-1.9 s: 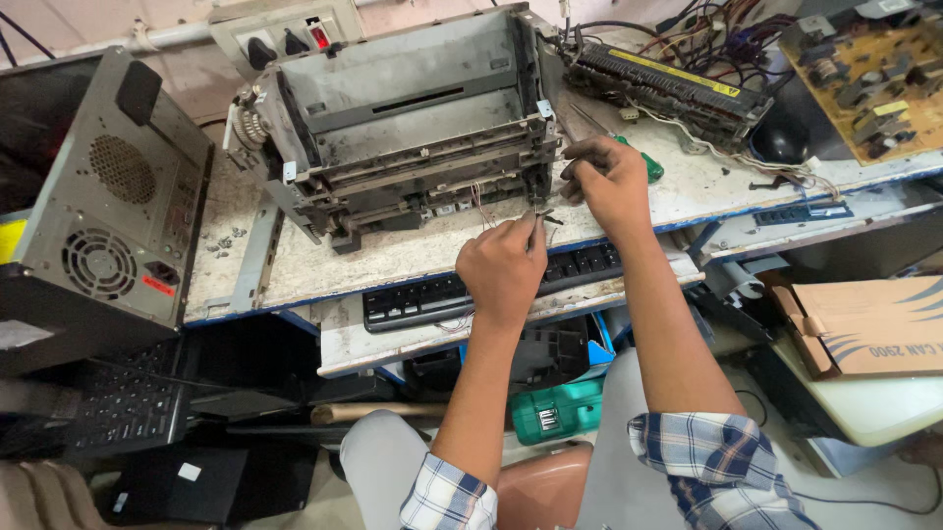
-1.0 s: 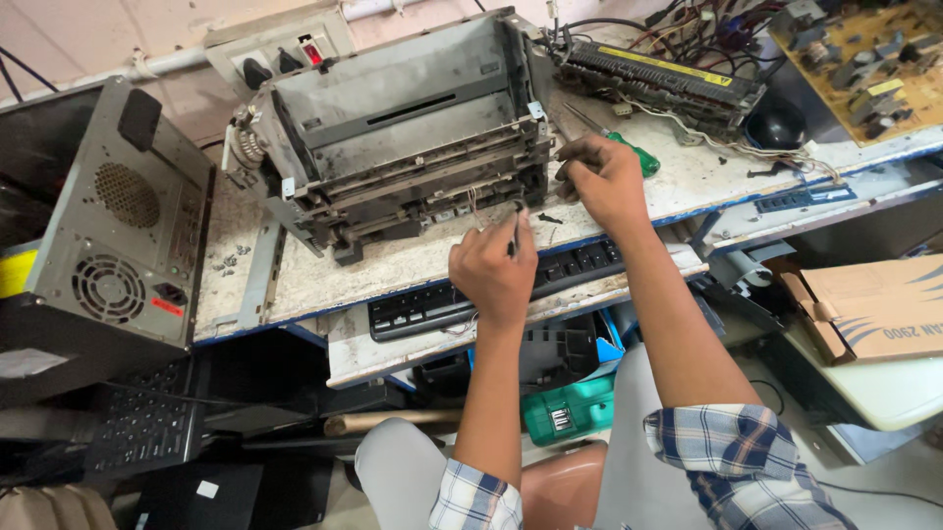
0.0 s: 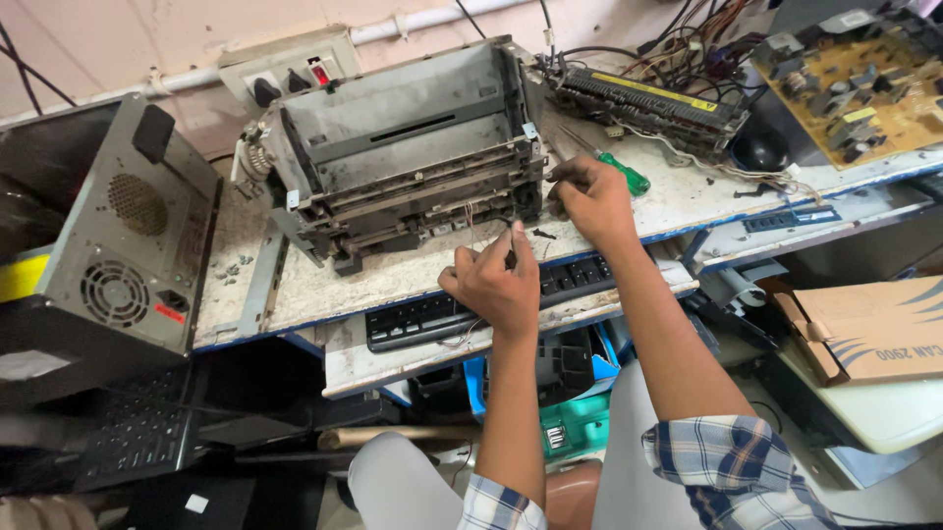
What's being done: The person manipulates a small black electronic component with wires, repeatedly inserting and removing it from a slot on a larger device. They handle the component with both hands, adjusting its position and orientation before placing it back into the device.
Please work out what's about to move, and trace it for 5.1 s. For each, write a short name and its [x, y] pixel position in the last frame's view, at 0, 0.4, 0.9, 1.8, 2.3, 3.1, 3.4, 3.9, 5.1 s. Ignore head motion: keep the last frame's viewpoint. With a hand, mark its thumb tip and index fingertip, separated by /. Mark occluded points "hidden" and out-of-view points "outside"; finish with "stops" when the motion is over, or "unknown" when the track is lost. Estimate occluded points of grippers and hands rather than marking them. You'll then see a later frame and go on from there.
black plastic lever shaft with prongs: [510, 244] [514, 245] [520, 247] [522, 228] [508, 228] [502, 233] [501, 231] [494, 242] [520, 216]
left hand: [517, 224]/[512, 231] [519, 226]/[519, 239] [525, 232]/[518, 228] [522, 235]/[519, 238] [500, 236]/[492, 228] [497, 249]/[488, 238] [499, 249]/[486, 232] [497, 251]/[489, 240] [497, 246]/[481, 218]
right hand: [562, 185]/[552, 177] [559, 190]/[549, 183] [549, 199]/[552, 196] [530, 216]/[531, 193] [533, 227]/[533, 213] [531, 246]/[527, 222] [532, 237]/[532, 219] [538, 229]/[545, 230] [547, 222]/[547, 217]

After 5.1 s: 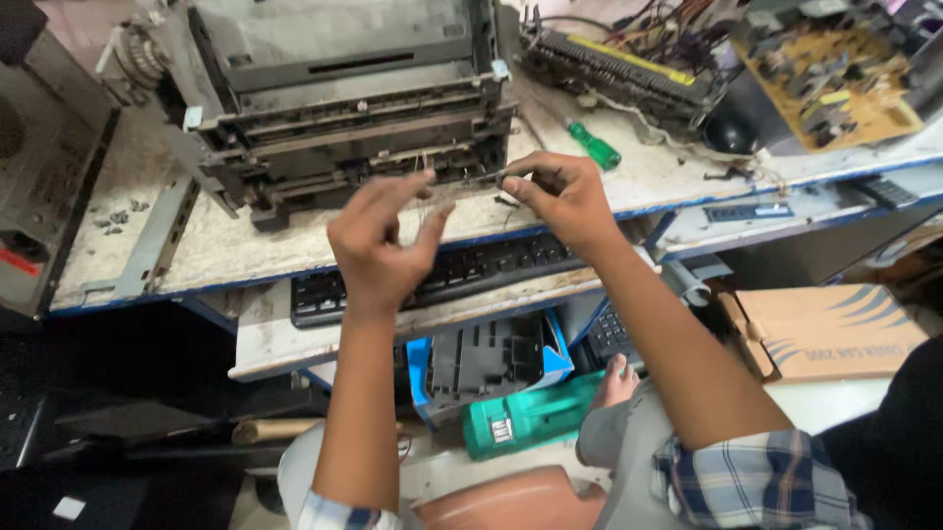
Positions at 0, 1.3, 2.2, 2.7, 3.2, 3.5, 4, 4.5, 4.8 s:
black plastic lever shaft with prongs: [479, 178] [463, 196] [469, 201] [469, 197] [461, 199] [466, 199] [459, 192] stops
small black plastic clip: [507, 202] [501, 189] [495, 197] [496, 192] [495, 189] [495, 192] [493, 189] [482, 187] [481, 185]
left hand: [450, 204]/[432, 167] [479, 206]/[480, 189] [477, 206]/[477, 185] [464, 196]/[465, 175] [456, 195]/[452, 178] [457, 196]/[453, 181] [452, 199]/[442, 178] [452, 204]/[432, 168] [453, 204]/[437, 174]
right hand: [508, 187]/[508, 181] [514, 192]/[511, 177] [512, 200]/[506, 191] [511, 198]/[507, 187] [505, 191]/[509, 186] [506, 190]/[508, 180] [506, 196]/[511, 188] [486, 208]/[495, 186] [484, 200]/[493, 181]

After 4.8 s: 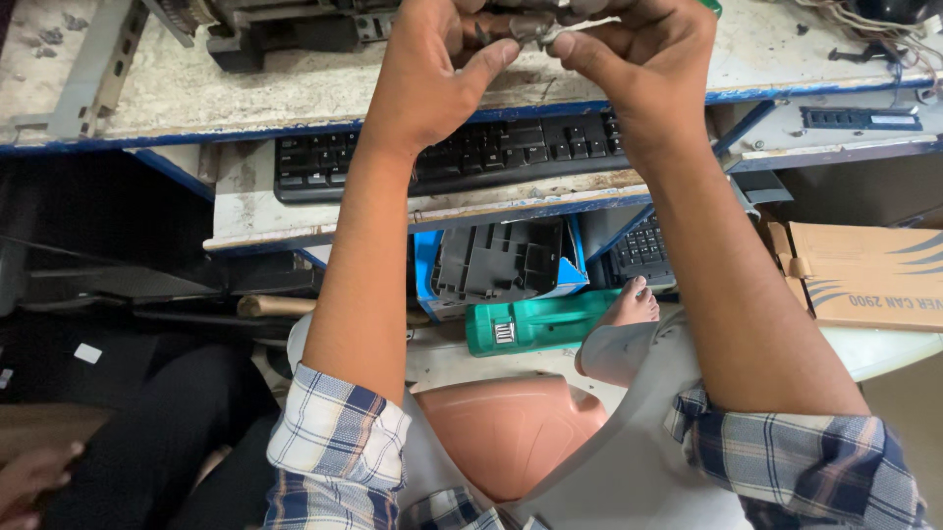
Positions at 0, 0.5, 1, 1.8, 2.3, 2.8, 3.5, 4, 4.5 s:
black plastic lever shaft with prongs: [522, 29] [525, 28] [529, 58] [524, 42] [527, 22] hidden hidden hidden hidden
left hand: [514, 49]/outside [525, 51]/outside [510, 53]/[508, 17] [542, 72]/[544, 19] [520, 18]/[517, 18] [503, 11]/[509, 18] [497, 20]/[501, 29] [492, 23]/[499, 34] [492, 26]/[499, 36]
right hand: [562, 43]/[582, 13] [570, 36]/[587, 10] [571, 30]/[590, 8] [575, 23]/[594, 10] [558, 33]/[577, 15] [582, 30]/[585, 27] [595, 13]/[585, 22] stops

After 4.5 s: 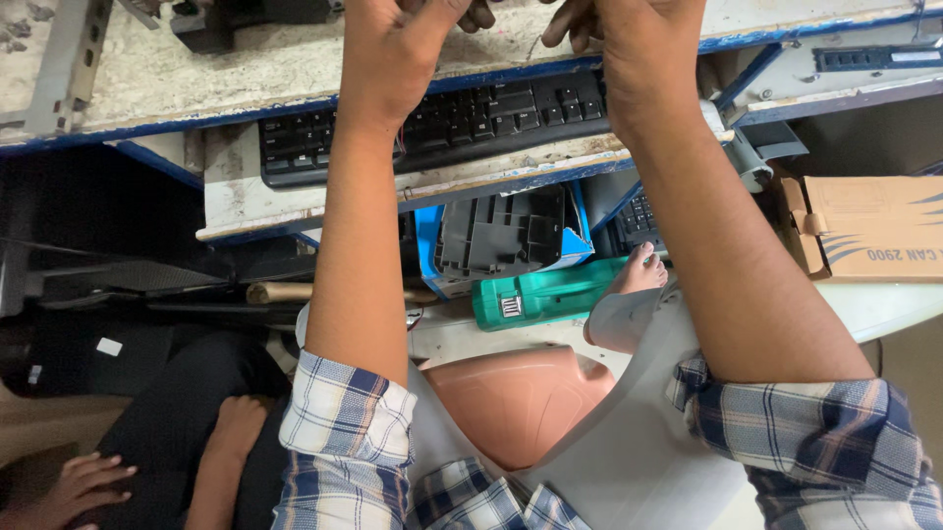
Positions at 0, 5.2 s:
left hand: outside [294, 378]/[289, 378]

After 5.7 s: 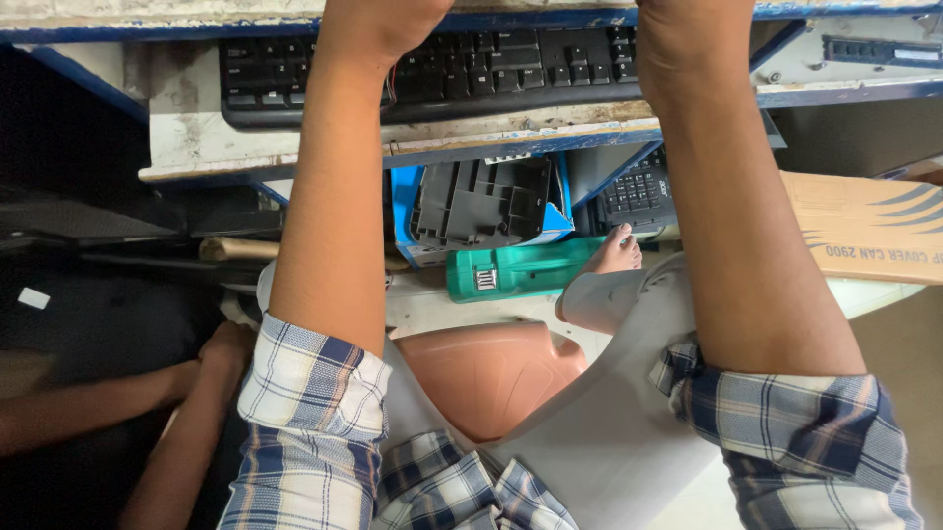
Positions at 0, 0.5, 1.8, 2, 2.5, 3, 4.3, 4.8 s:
black plastic lever shaft with prongs: hidden hidden [518, 153] [522, 154] [515, 203] [510, 226] [496, 174] [501, 174]
small black plastic clip: hidden hidden [548, 134] [562, 124] [580, 164] [573, 167] [542, 147] [543, 146]
left hand: [278, 276]/[271, 274] outside [526, 167]/[525, 136] [518, 173]/[508, 136] [505, 199]/[501, 177] [526, 219]/[509, 184] [483, 175]/[477, 165] [487, 173]/[471, 156]

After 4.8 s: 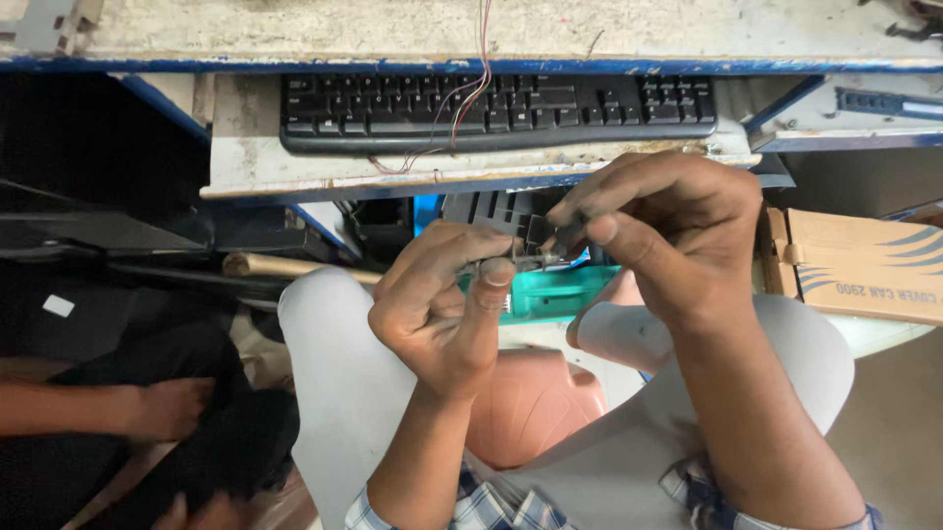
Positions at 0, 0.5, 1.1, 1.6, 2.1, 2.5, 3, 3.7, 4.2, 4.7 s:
black plastic lever shaft with prongs: [528, 261] [522, 254] [517, 243] [518, 244] [519, 244] [515, 245] stops
small black plastic clip: [572, 233] [569, 232] [570, 227] [562, 230] [560, 230] [557, 233] [546, 241] stops
left hand: [514, 264]/[497, 239] [514, 256]/[496, 230] [502, 244]/[493, 229] [503, 245]/[494, 228] [498, 237]/[498, 224] [501, 238]/[499, 221] [492, 233]/[495, 222] [480, 230]/[490, 211] [486, 236]/[495, 222] [486, 238]/[495, 220]
right hand: [597, 222]/[603, 219] [585, 234]/[599, 215] [579, 221]/[587, 199] [576, 228]/[583, 210] [575, 225]/[582, 207] [573, 229]/[573, 217] [563, 236]/[580, 168] [559, 242]/[576, 191] [560, 239]/[573, 211] [558, 234]/[571, 212]

